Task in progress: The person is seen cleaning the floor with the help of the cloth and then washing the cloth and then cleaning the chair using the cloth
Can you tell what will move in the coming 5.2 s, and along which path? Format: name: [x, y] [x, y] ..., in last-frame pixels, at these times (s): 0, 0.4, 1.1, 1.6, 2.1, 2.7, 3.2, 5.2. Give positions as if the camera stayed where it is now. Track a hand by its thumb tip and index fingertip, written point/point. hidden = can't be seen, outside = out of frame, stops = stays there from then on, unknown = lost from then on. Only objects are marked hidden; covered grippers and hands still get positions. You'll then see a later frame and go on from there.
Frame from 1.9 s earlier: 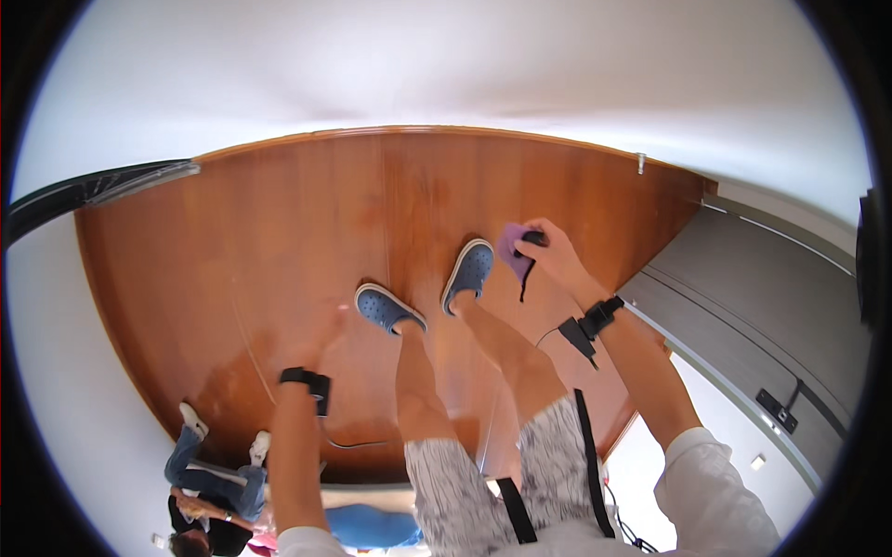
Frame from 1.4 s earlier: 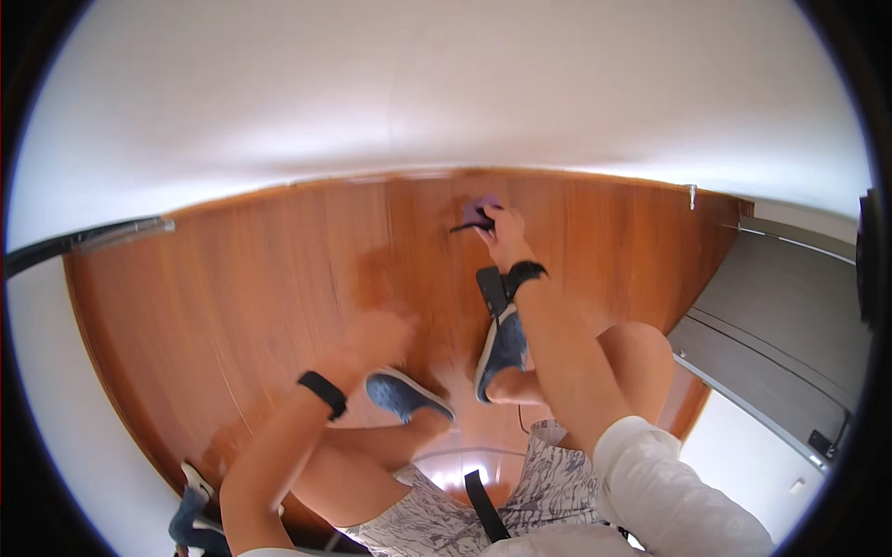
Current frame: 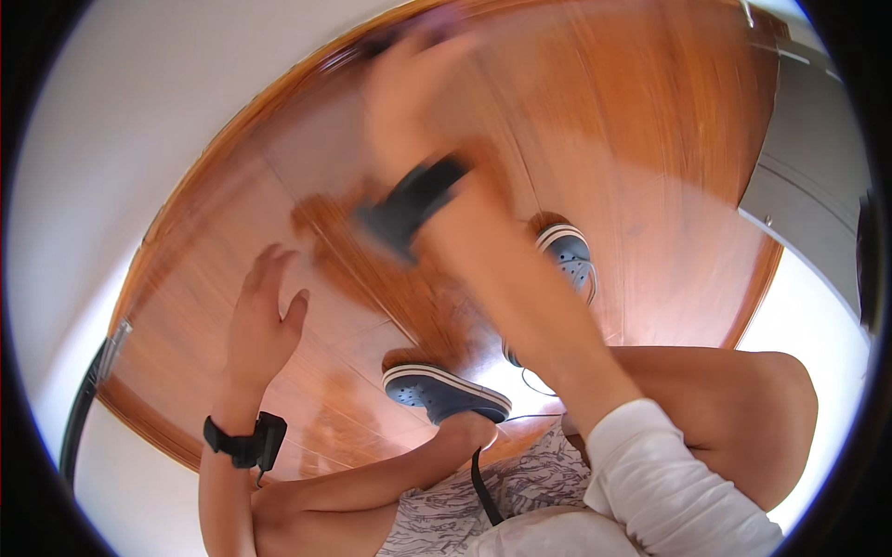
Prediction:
purple cloth with black trim: [425, 28] [386, 54] [331, 98] [489, 35] [231, 193] [252, 142] [167, 260] [161, 238]
left hand: [295, 300]/[290, 258] [318, 293]/[256, 242] [313, 289]/[269, 244] [305, 303]/[263, 252] [284, 354]/[274, 357] [299, 346]/[287, 348] [296, 349]/[280, 343] [300, 344]/[283, 340]
right hand: [409, 37]/[416, 35] [471, 17]/[468, 22] [314, 120]/[342, 87] [470, 27]/[484, 11] [230, 186]/[241, 165] [249, 130]/[250, 110] [168, 263]/[159, 246] [162, 234]/[161, 230]

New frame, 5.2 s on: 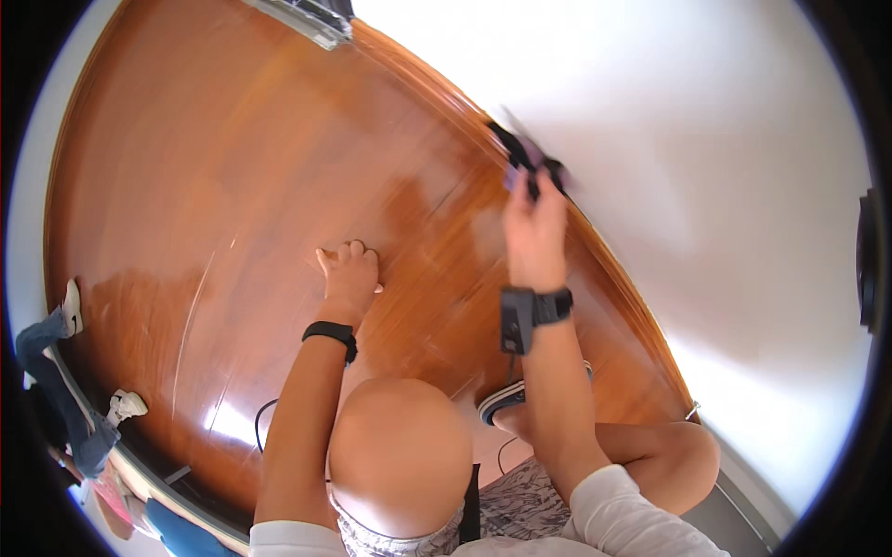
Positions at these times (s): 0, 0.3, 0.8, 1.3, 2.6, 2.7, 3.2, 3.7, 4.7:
purple cloth with black trim: [532, 159] [471, 115] [365, 32] [529, 196] [524, 196] [525, 193] [516, 198] [524, 205] [556, 278]
right hand: [546, 170]/[542, 162] [481, 118]/[487, 113] [359, 47]/[362, 44] [528, 198]/[527, 192] [521, 198]/[528, 194] [522, 189]/[527, 187] [532, 187]/[532, 185] [536, 204]/[539, 200] [567, 282]/[568, 278]

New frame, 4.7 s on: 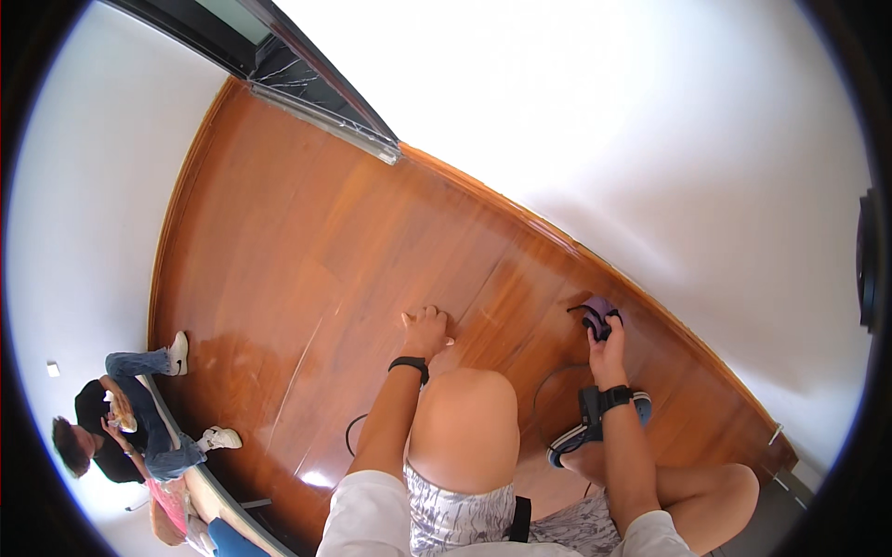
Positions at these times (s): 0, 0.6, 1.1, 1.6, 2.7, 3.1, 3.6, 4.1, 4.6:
purple cloth with black trim: [598, 315] [631, 342] [680, 451] hidden hidden hidden hidden hidden hidden
left hand: [449, 345]/[444, 323] [430, 330]/[427, 317] [436, 299]/[445, 273] [517, 309]/[542, 289] [537, 306]/[528, 302] [533, 310]/[526, 306] [534, 314]/[528, 309] [525, 316]/[523, 307] [527, 316]/[531, 307]
right hand: [608, 316]/[610, 313] [644, 356]/[649, 335] [679, 454]/[682, 446] [520, 453]/[520, 454] [503, 448]/[504, 449] [509, 453]/[509, 451] [515, 455]/[515, 450] [524, 459]/[524, 450] [538, 453]/[539, 442]

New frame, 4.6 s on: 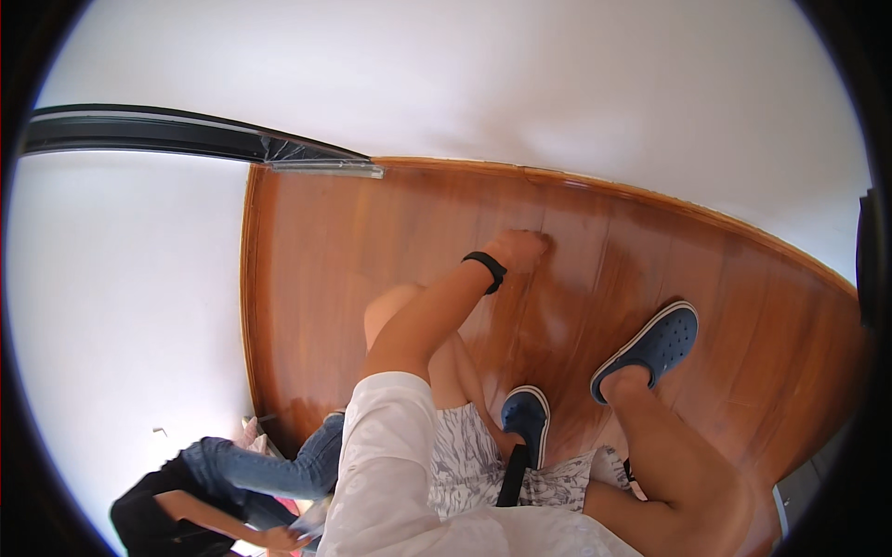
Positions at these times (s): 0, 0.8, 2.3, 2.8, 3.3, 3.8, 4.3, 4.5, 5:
purple cloth with black trim: hidden hidden [765, 256] [659, 213] [734, 253] [644, 210] [760, 248] [768, 240] [617, 190]
left hand: [535, 256]/[539, 248] [482, 236]/[484, 237] [483, 256]/[485, 250] [465, 257]/[461, 252] [499, 260]/[500, 248] [472, 266]/[474, 242] [475, 267]/[480, 241] [477, 267]/[484, 241] [479, 266]/[489, 237]
right hand: [621, 404]/[621, 393] [598, 373]/[605, 368] [769, 247]/[774, 246] [668, 208]/[672, 202] [737, 255]/[740, 251] [642, 207]/[659, 206] [770, 245]/[768, 241] [774, 243]/[771, 237] [620, 188]/[618, 180]

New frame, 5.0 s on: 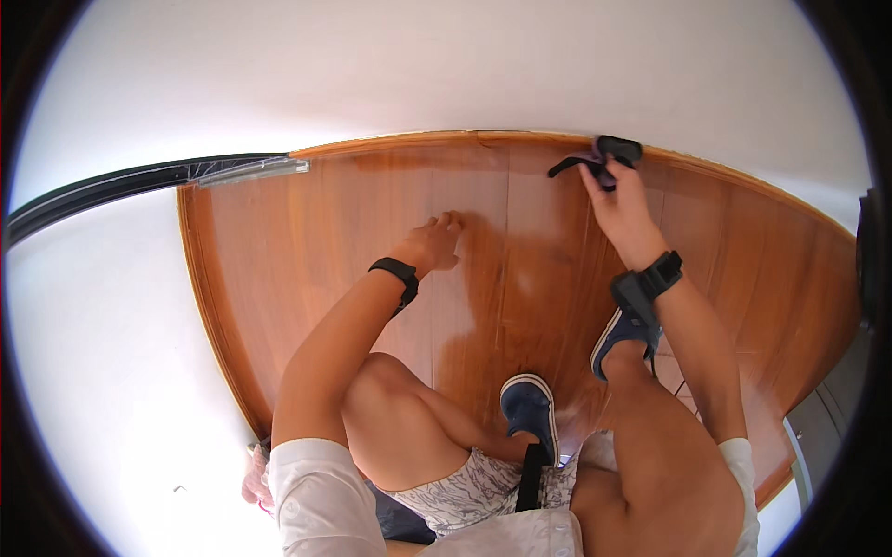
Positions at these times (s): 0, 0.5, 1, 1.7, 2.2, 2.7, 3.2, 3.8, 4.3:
purple cloth with black trim: [608, 157] [590, 161] [590, 167] [642, 241] [647, 248] [597, 213] [627, 196] [611, 199] [610, 200]
left hand: [454, 260]/[458, 222] [453, 259]/[455, 228] [451, 278]/[467, 253] [453, 296]/[454, 256] [419, 381]/[418, 376] [458, 417]/[455, 413] [480, 374]/[479, 370] [508, 385]/[507, 382] [485, 375]/[480, 371]
right hand: [611, 155]/[607, 145] [593, 155]/[588, 151] [601, 167]/[600, 154] [650, 247]/[643, 219] [657, 244]/[649, 228] [607, 210]/[596, 192] [639, 192]/[623, 178] [627, 209]/[613, 186] [624, 205]/[607, 185]

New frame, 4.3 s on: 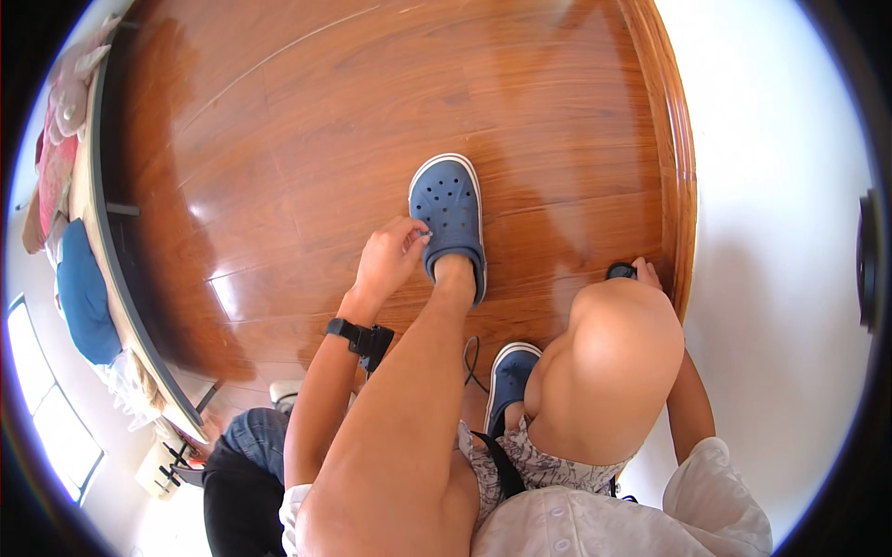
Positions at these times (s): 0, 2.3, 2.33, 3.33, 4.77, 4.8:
purple cloth with black trim: [622, 273] [593, 382] [588, 386] [494, 413] [623, 404] [612, 404]
left hand: [424, 240]/[424, 231] [633, 173]/[638, 175] [632, 173]/[638, 175] [603, 184]/[634, 193] [640, 306]/[642, 294] [626, 322]/[627, 311]
right hand: [624, 288]/[634, 268] [586, 387]/[593, 390] [580, 391]/[588, 395] [495, 416]/[494, 426] [626, 407]/[634, 397] [618, 406]/[625, 395]

